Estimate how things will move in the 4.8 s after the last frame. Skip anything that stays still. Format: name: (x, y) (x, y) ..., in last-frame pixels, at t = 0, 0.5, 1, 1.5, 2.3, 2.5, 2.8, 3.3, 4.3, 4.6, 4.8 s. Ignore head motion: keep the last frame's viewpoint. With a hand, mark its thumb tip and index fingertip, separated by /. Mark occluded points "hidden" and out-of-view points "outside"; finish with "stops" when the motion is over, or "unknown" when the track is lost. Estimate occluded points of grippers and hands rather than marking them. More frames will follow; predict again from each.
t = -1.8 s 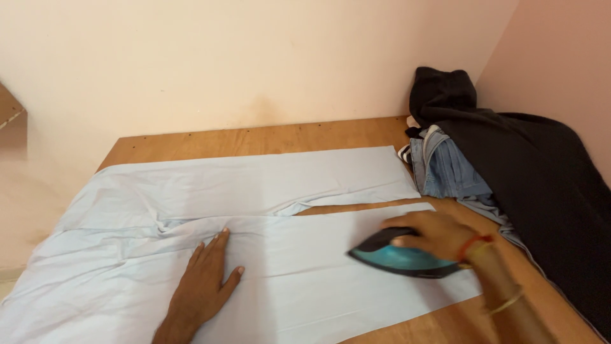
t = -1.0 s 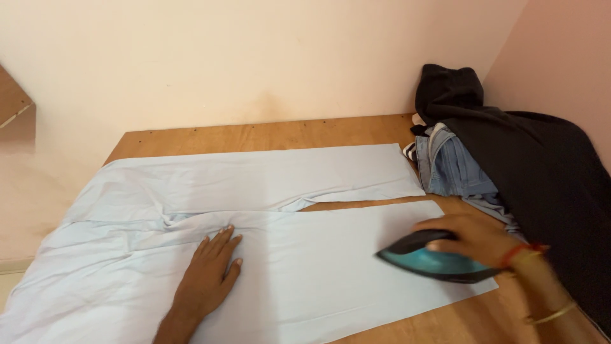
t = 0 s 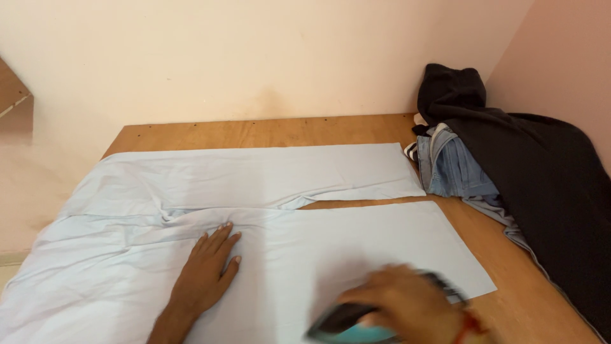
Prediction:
teal and black iron: (368, 323) (436, 287) (337, 316) (434, 274) (405, 295) (406, 296) (385, 244) (412, 275) (427, 245) (438, 251) (461, 294)
left hand: (237, 258)/(238, 234) (237, 257)/(237, 233) (236, 259)/(237, 234) (237, 258)/(238, 234) (237, 266)/(237, 241) (253, 267)/(256, 244) (351, 240)/(347, 219) (365, 242)/(352, 212) (393, 242)/(385, 216) stops
right hand: (357, 321)/(342, 298) (434, 281)/(416, 257) (328, 319)/(314, 294) (416, 257)/(406, 235) (395, 267)/(380, 245) (403, 265)/(393, 239) (375, 207)/(371, 195) (406, 240)/(400, 224) (418, 205)/(413, 194) (430, 210)/(424, 199) (457, 261)/(454, 243)

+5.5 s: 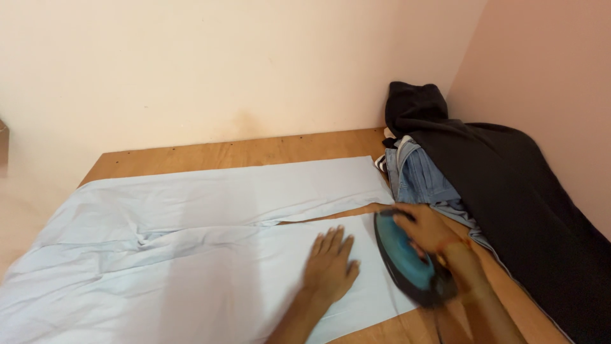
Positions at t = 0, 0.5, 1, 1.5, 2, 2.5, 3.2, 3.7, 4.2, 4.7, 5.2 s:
teal and black iron: (408, 258) (388, 276) (144, 319) (277, 309) (311, 326) outside (292, 334) outside (311, 319) outside outside
left hand: (354, 264)/(348, 237) (94, 340)/(84, 299) outside/(25, 327) outside/(34, 319) outside/(31, 320) outside/(21, 329) outside outside outside outside outside
right hand: (395, 221)/(389, 210) (369, 265)/(357, 245) (102, 329)/(98, 318) (256, 310)/(243, 294) (290, 331)/(275, 315) outside (278, 329)/(249, 317) outside (295, 317)/(273, 304) outside/(154, 340) (75, 334)/(68, 318)

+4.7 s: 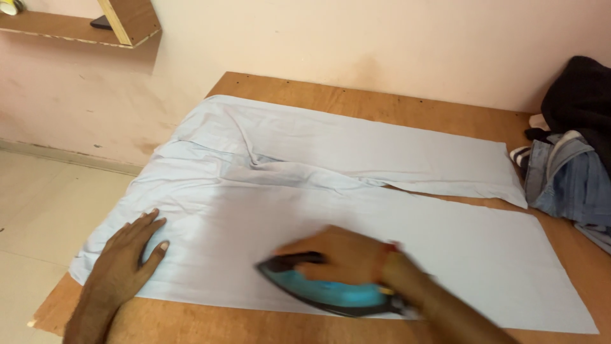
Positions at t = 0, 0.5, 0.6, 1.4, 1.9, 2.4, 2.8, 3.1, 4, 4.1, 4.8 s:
teal and black iron: (327, 287) (242, 250) (284, 242) (319, 273) (477, 266) outside outside outside outside stops
light blue trousers: (321, 191) (321, 191) (321, 191) (321, 191) (321, 191) (321, 191) (321, 191) (321, 191) (336, 202) (340, 203) (327, 247)
left hand: (165, 245)/(163, 220) (157, 246)/(164, 220) (158, 246)/(165, 219) (200, 237)/(209, 213) (299, 245)/(306, 216) (300, 249)/(307, 216) (296, 249)/(303, 218) (297, 249)/(304, 218) (283, 204)/(285, 193) (280, 208)/(284, 192) (264, 256)/(270, 234)
right hand: (304, 272)/(279, 253) (216, 221)/(210, 206) (263, 213)/(256, 196) (291, 239)/(278, 223) (463, 225)/(452, 208) outside outside outside (473, 216)/(475, 193) (475, 221)/(477, 198) (489, 266)/(487, 234)

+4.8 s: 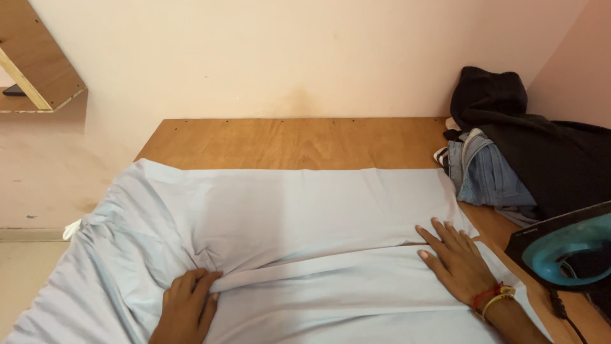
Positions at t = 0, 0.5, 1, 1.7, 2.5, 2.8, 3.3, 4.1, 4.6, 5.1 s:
teal and black iron: (569, 250) (569, 250) (569, 250) (562, 221) (233, 209) (354, 191) (369, 197) (281, 191) (404, 190) (203, 236)
light blue trousers: (277, 271) (271, 266) (266, 268) (245, 269) stops
left hand: (216, 296)/(219, 272) (152, 261)/(132, 235) (143, 281)/(104, 265) (166, 236)/(153, 219) (160, 241)/(148, 221) (165, 236)/(152, 220) (174, 222)/(158, 202) (173, 222)/(162, 205) (178, 225)/(161, 204) (168, 223)/(158, 206)
right hand: (421, 255)/(416, 227) (421, 254)/(419, 228) (422, 254)/(421, 228) (575, 241)/(588, 240) (207, 198)/(235, 192) (334, 172)/(350, 168) (350, 182)/(362, 166) (260, 178)/(273, 169) (387, 177)/(400, 166) (177, 230)/(197, 216)

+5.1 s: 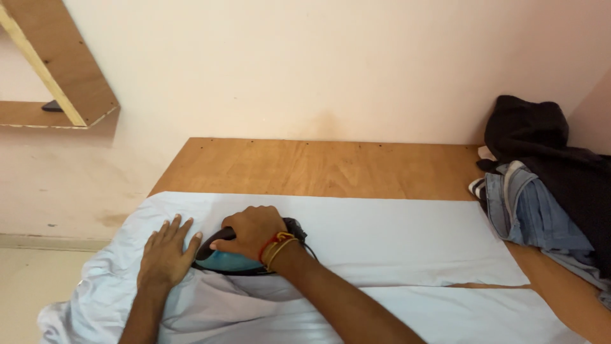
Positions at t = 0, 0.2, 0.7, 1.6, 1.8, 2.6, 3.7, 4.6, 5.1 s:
teal and black iron: (241, 256) (278, 257) (479, 249) (328, 263) (431, 247) (261, 213) (304, 214) (413, 252) (434, 232)
left hand: (199, 238)/(189, 219) (201, 239)/(189, 218) (208, 238)/(192, 216) (203, 240)/(188, 219) (205, 240)/(188, 218) (204, 240)/(188, 220) (195, 240)/(183, 220) (197, 240)/(185, 220) (229, 228)/(219, 214)
right hand: (216, 249)/(233, 234) (254, 250)/(266, 234) (467, 237)/(473, 223) (309, 255)/(317, 238) (417, 238)/(421, 223) (246, 199)/(247, 189) (292, 200)/(292, 191) (413, 243)/(401, 225) (427, 218)/(421, 202)

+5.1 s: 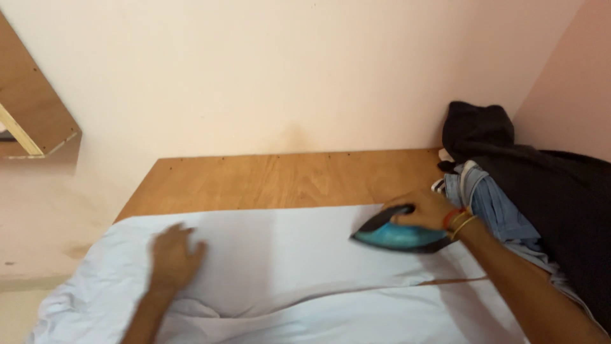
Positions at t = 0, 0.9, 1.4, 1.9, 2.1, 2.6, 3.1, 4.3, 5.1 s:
teal and black iron: (401, 233) (331, 255) (364, 232) (418, 220) (435, 243) (447, 226) (441, 217) (343, 241) (315, 209)
left hand: (202, 246)/(191, 233) (266, 244)/(259, 219) (267, 241)/(261, 217) (268, 240)/(262, 216) (268, 241)/(263, 216) (268, 240)/(262, 217) (268, 240)/(262, 216) (218, 239)/(207, 216) (217, 242)/(206, 217)
right hand: (393, 220)/(388, 206) (318, 228)/(319, 215) (352, 205)/(354, 194) (407, 194)/(407, 186) (425, 209)/(427, 197) (435, 193)/(440, 187) (430, 184)/(437, 179) (324, 219)/(322, 208) (296, 199)/(293, 189)

